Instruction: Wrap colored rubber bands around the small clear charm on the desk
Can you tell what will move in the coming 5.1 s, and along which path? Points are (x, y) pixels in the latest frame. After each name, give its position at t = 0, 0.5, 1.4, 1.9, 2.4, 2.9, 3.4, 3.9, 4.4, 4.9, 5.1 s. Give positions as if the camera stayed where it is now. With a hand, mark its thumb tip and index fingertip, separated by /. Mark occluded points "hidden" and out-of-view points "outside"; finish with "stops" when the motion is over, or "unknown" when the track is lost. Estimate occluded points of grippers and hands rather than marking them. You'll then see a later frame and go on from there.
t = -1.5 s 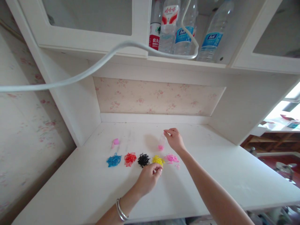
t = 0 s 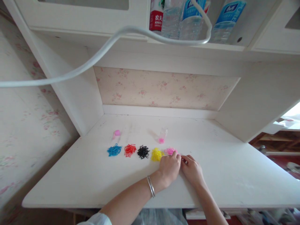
pink rubber band: (167, 136) (163, 125) hidden hidden hidden hidden hidden hidden hidden hidden hidden
pink rubber band: hidden (179, 158) (182, 151) (166, 126) hidden hidden hidden hidden hidden hidden hidden
pink rubber band: hidden hidden hidden hidden hidden hidden hidden (181, 154) (181, 153) (180, 145) (173, 132)
left hand: (177, 160)/(179, 158) (163, 126)/(164, 124) (157, 130)/(159, 130) (152, 152)/(156, 152) (153, 153)/(157, 154) (170, 157)/(169, 158) (170, 151)/(171, 153) (163, 125)/(163, 126) (164, 124)/(165, 126) (158, 145)/(160, 147) (157, 149)/(159, 151)
right hand: (182, 159)/(178, 157) (182, 158)/(179, 159) (184, 150)/(182, 152) (168, 125)/(166, 126) (175, 135)/(173, 137) (185, 154)/(181, 153) (183, 154)/(180, 155) (185, 152)/(182, 156) (184, 152)/(182, 155) (182, 145)/(180, 144) (176, 133)/(174, 132)

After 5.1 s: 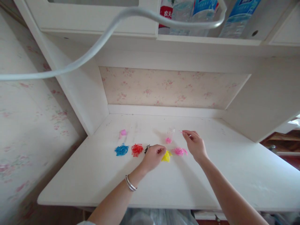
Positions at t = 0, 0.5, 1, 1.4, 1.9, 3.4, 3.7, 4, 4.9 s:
pink rubber band: (181, 132) (174, 126) hidden hidden hidden hidden hidden hidden hidden
pink rubber band: hidden hidden hidden hidden hidden (187, 151) (191, 147) (179, 127) hidden
left hand: (165, 149)/(167, 151) (165, 150)/(166, 152) (165, 151)/(167, 153) (172, 152)/(172, 154) (172, 149)/(171, 149) (169, 124)/(168, 126) (165, 135)/(166, 136) (170, 161)/(172, 165) (171, 162)/(170, 165)
right hand: (184, 133)/(182, 132) (177, 125)/(174, 124) (179, 126)/(175, 124) (189, 145)/(186, 143) (188, 153)/(185, 151) (192, 151)/(188, 152) (193, 147)/(190, 148) (183, 126)/(180, 128) (184, 141)/(182, 142)

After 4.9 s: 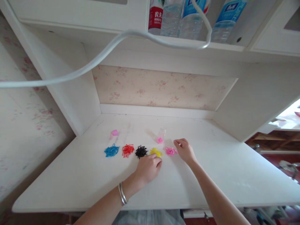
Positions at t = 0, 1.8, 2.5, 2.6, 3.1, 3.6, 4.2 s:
pink rubber band: hidden hidden (182, 147) (180, 144) (166, 125) hidden hidden
right hand: (176, 141)/(174, 142) (182, 149)/(179, 150) (184, 147)/(181, 148) (183, 143)/(180, 144) (168, 125)/(167, 125) (176, 137)/(174, 137) (177, 149)/(175, 148)

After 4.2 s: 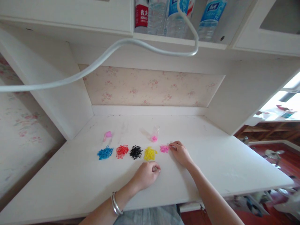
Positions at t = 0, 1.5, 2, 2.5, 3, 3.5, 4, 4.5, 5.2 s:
pink rubber band: hidden (173, 146) (164, 129) (157, 124) hidden hidden hidden hidden hidden
pink rubber band: hidden hidden (166, 156) (166, 156) (166, 155) (166, 154) (170, 141) (157, 124) hidden
left hand: (159, 171)/(161, 171) (164, 149)/(164, 151) (163, 156)/(164, 159) (155, 150)/(157, 152) (157, 125)/(158, 126) (157, 125)/(158, 126) (160, 162)/(162, 166) (161, 170)/(162, 172) (159, 164)/(162, 167)
right hand: (171, 147)/(168, 146) (174, 145)/(172, 146) (167, 130)/(165, 130) (160, 124)/(158, 124) (167, 156)/(166, 155) (169, 155)/(166, 156) (171, 138)/(169, 142) (158, 121)/(158, 123) (168, 146)/(166, 146)

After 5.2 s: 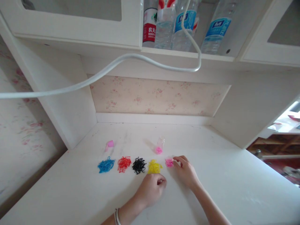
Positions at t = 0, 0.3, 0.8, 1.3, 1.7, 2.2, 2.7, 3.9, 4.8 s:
pink rubber band: hidden hidden hidden (177, 158) (167, 136) hidden hidden hidden hidden
pink rubber band: hidden hidden hidden hidden hidden (158, 159) (158, 136) hidden hidden
pink rubber band: hidden hidden hidden (174, 178) (174, 178) (174, 178) (174, 178) (173, 144) hidden
left hand: (166, 182)/(169, 186) (166, 174)/(167, 180) (165, 169)/(167, 172) (168, 170)/(171, 171) (167, 171)/(170, 168) (156, 158)/(157, 159) (157, 136)/(159, 134) (166, 184)/(167, 183) (159, 173)/(161, 172)
right hand: (175, 160)/(172, 160) (174, 168)/(170, 164) (177, 164)/(173, 165) (181, 157)/(176, 158) (171, 134)/(168, 135) (168, 135)/(165, 135) (179, 177)/(177, 174) (177, 145)/(175, 145) (171, 164)/(169, 164)

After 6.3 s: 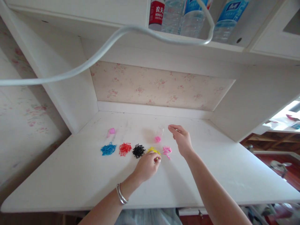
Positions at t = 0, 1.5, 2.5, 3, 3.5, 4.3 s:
pink rubber band: hidden hidden (174, 148) (175, 147) (176, 147) (163, 126)
left hand: (158, 160)/(161, 161) (170, 162)/(172, 161) (164, 125)/(164, 125) (163, 124)/(164, 124) (161, 132)/(163, 132) (177, 178)/(177, 178)
right hand: (170, 127)/(169, 127) (174, 151)/(171, 150) (176, 148)/(174, 149) (177, 148)/(175, 149) (178, 147)/(175, 148) (166, 126)/(164, 127)

